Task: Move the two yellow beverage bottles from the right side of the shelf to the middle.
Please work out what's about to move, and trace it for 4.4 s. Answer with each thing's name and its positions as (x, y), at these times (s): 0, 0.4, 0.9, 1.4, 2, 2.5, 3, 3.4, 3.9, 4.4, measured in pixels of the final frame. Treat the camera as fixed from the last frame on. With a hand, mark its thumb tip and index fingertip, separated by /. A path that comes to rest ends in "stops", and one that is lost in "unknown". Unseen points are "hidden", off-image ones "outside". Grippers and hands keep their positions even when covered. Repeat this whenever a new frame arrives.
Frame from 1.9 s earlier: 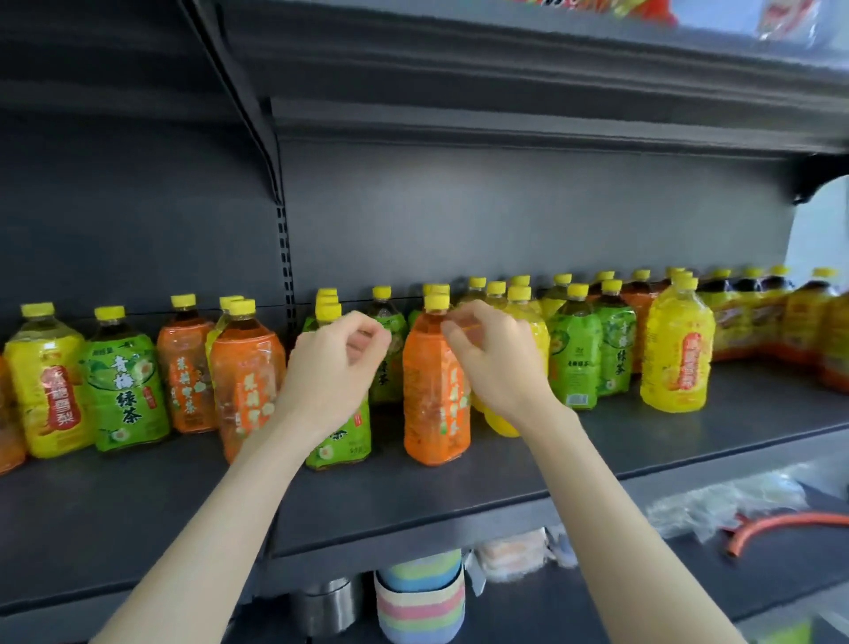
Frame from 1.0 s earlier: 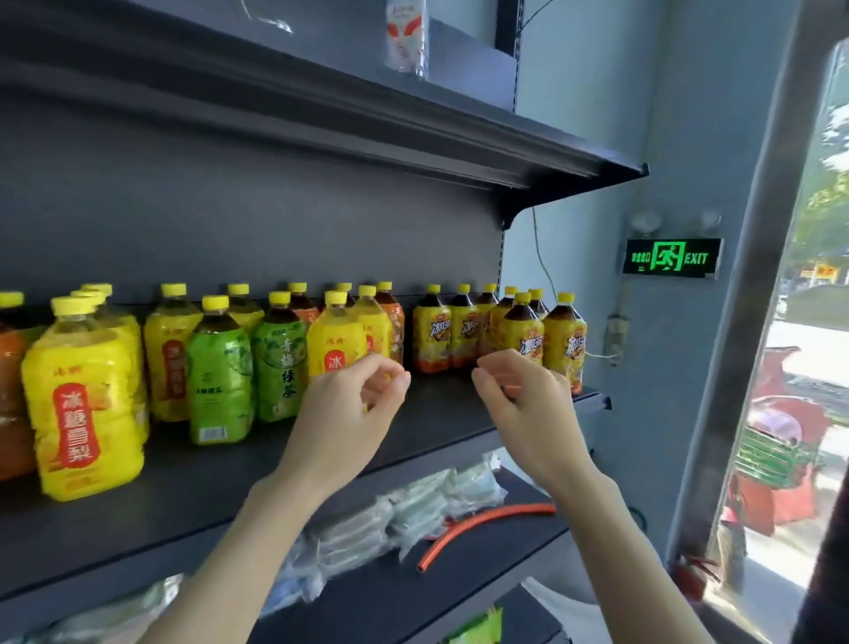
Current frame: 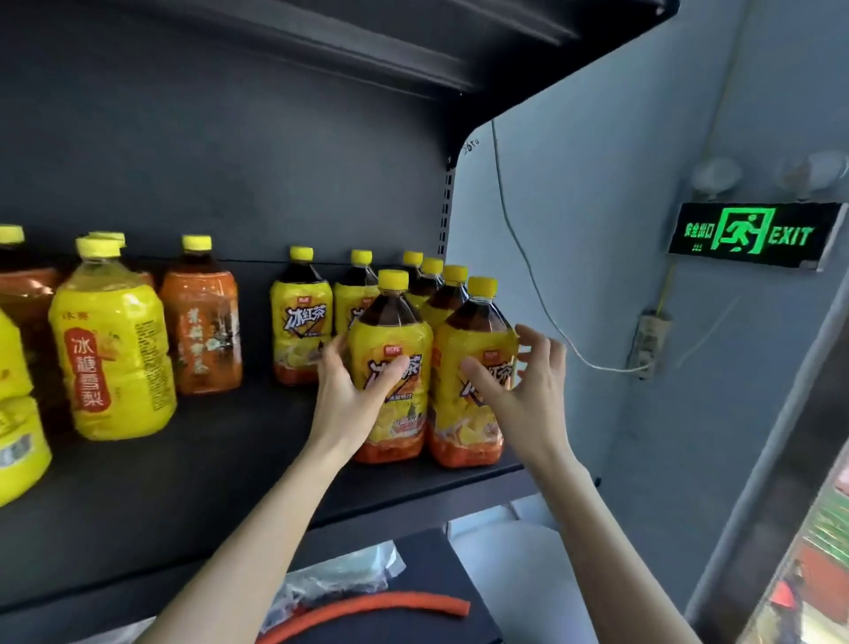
iced black tea bottle with yellow label: (391, 374) (375, 376) (359, 352) (361, 335) (365, 334) stops
iced black tea bottle with yellow label: (474, 378) (457, 385) (455, 383) (456, 382) (460, 381) (376, 387) (321, 370) (305, 359) (300, 344) (301, 343)
left hand: (415, 358)/(354, 325) (400, 363)/(364, 336) (383, 336)/(336, 314) (385, 319)/(333, 302) (382, 321)/(332, 306) (351, 336)/(352, 327) (336, 343)/(309, 307) (317, 330)/(289, 300) (307, 319)/(273, 289) (306, 320)/(272, 292)
right hand: (460, 360)/(507, 327) (463, 353)/(486, 336) (470, 351)/(484, 337) (466, 348)/(484, 338) (469, 352)/(482, 339) (406, 352)/(418, 341) (347, 341)/(352, 329) (356, 314)/(378, 282) stops

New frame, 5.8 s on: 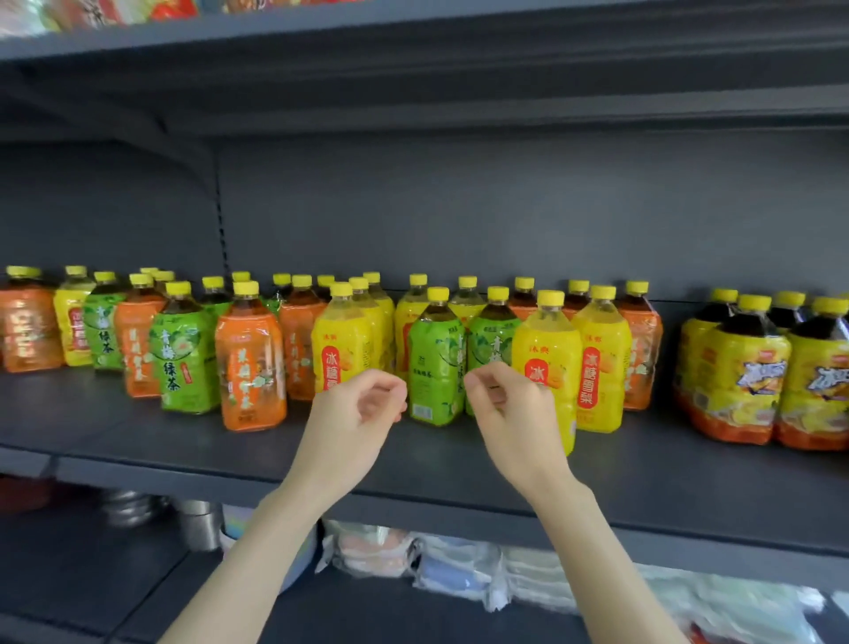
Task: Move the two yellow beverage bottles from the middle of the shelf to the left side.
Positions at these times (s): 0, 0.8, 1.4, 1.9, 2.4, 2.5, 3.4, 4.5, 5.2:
yellow pear drink bottle: (547, 372) (547, 372) (547, 372) (547, 372) (498, 380) (498, 379) (446, 385) (444, 384) (408, 366)
yellow pear drink bottle: (600, 363) (600, 363) (600, 363) (600, 363) (600, 363) (600, 363) (545, 383) (515, 391) (488, 388)
left hand: (402, 389)/(411, 395) (329, 344)/(313, 312) (334, 354)/(329, 339) (499, 360)/(492, 341) (487, 346)/(483, 332) (488, 345)/(485, 332) (434, 352)/(439, 344) (427, 347)/(435, 340) (416, 364)/(399, 300)
right hand: (471, 374)/(463, 379) (345, 326)/(358, 314) (396, 339)/(401, 335) (525, 337)/(559, 313) (522, 337)/(526, 323) (553, 333)/(567, 320) (527, 356)/(561, 336) (488, 365)/(534, 341) (459, 360)/(516, 335)

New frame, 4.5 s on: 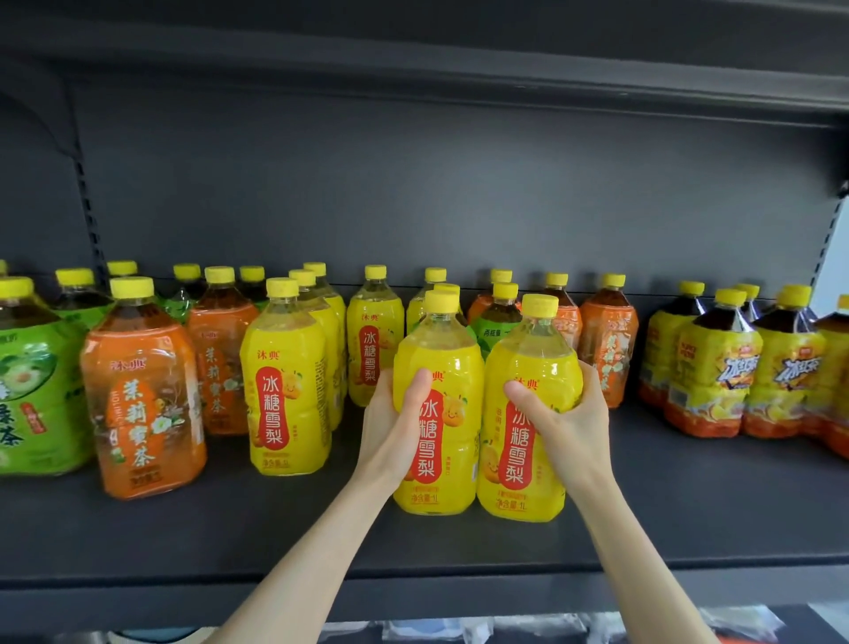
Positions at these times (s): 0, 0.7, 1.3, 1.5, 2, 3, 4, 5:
yellow pear drink bottle: (436, 409) (386, 388) (377, 370) (376, 363) (369, 307) stops
yellow pear drink bottle: (529, 414) (496, 413) (483, 413) (477, 412) (380, 402) (366, 385) (368, 382) (368, 377)
left hand: (427, 370)/(425, 355) (404, 389)/(379, 306) (378, 376)/(387, 301) (379, 363)/(392, 291) (372, 362)/(372, 308) (311, 365)/(229, 324) (304, 381)/(270, 345) (174, 404)/(182, 415)
right hand: (508, 390)/(547, 352) (474, 387)/(522, 344) (458, 385)/(505, 345) (446, 381)/(504, 343) (381, 364)/(412, 338) (352, 394)/(397, 339) (359, 390)/(392, 358) (296, 402)/(306, 394)

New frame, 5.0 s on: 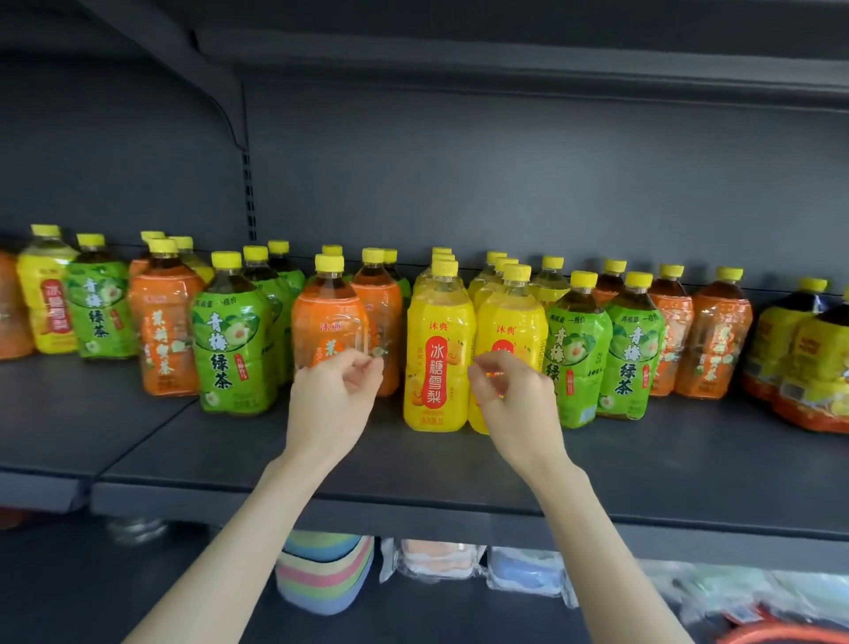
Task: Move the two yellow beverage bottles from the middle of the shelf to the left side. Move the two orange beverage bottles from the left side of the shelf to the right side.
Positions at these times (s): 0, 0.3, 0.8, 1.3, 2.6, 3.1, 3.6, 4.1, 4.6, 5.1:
orange jasmine honey tea bottle: (330, 339) (330, 339) (314, 353) (383, 382) (782, 608) outside outside outside outside outside
orange jasmine honey tea bottle: (378, 323) (378, 323) (364, 323) (350, 323) (582, 530) outside (827, 388) (789, 364) (756, 354) (760, 352)
left hand: (377, 357)/(379, 367) (304, 332)/(288, 315) (290, 330)/(295, 305) (344, 313)/(325, 298) (568, 483)/(575, 449) outside (843, 366)/(779, 343) (817, 353)/(746, 336) (768, 349)/(725, 332) (764, 354)/(720, 342)
right hand: (472, 363)/(472, 358) (365, 341)/(369, 334) (291, 342)/(330, 334) (348, 368)/(410, 357) (791, 595)/(780, 557) outside outside outside outside outside

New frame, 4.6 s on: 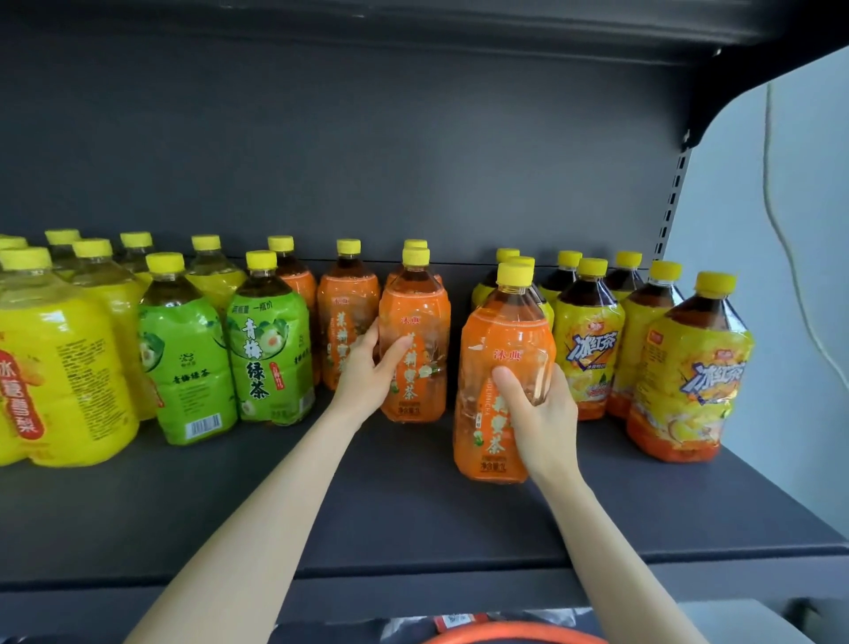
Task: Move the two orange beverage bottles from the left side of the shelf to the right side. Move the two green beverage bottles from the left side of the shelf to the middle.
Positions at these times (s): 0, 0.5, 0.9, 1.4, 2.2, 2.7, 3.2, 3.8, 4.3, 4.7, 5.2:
orange jasmine honey tea bottle: (504, 377) (498, 381) (418, 375) (416, 367) (424, 365) stops
green plum tea bottle: (186, 355) (186, 355) (186, 355) (186, 355) (186, 355) (186, 355) (173, 350) (176, 355) (41, 405) outside outside
green plum tea bottle: (271, 343) (271, 343) (271, 343) (271, 343) (271, 343) (271, 343) (268, 341) (278, 367) (237, 404) outside outside
left hand: (411, 334)/(396, 315) (401, 341)/(389, 328) (376, 339)/(396, 327) (375, 336)/(381, 316) (374, 387)/(381, 380) (191, 344)/(177, 317) (190, 325)/(144, 273) (193, 326)/(166, 300) (106, 372)/(110, 352) outside outside
right hand: (493, 364)/(515, 353) (484, 365)/(523, 349) (409, 364)/(439, 337) (415, 362)/(445, 326) (426, 393)/(449, 365) (278, 354)/(288, 346) (238, 330)/(291, 299) (222, 352)/(311, 324) (186, 369)/(251, 344) outside outside

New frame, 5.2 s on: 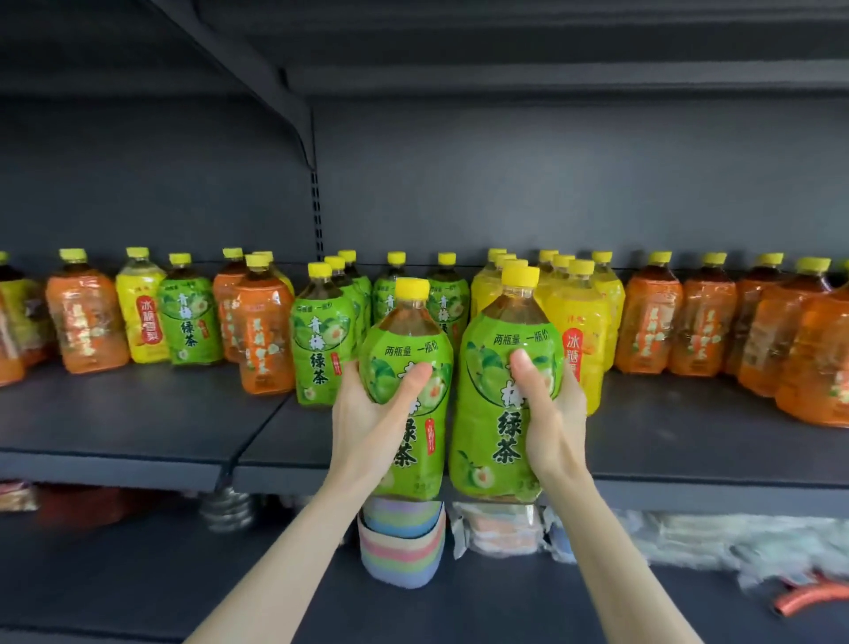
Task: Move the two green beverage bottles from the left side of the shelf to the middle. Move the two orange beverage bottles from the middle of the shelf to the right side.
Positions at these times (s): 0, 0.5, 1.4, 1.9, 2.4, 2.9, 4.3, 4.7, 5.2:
green plum tea bottle: (406, 394) (424, 351) (440, 327) (444, 323) (440, 312) stops
green plum tea bottle: (507, 392) (503, 368) (500, 365) (503, 364) (480, 364) (441, 357) (452, 343) stops
left hand: (424, 363)/(374, 337) (437, 328)/(411, 325) (440, 314)/(413, 303) (442, 311)/(418, 302) (419, 322)/(431, 317) (438, 333)/(419, 305) (385, 332)/(389, 329) (178, 343)/(187, 345) (157, 300)/(163, 297)
right hand: (516, 354)/(550, 337) (503, 338)/(548, 325) (490, 337)/(540, 326) (500, 344)/(549, 328) (479, 339)/(507, 330) (452, 339)/(466, 333) (425, 340)/(427, 336) (265, 333)/(261, 335) (214, 297)/(253, 266)

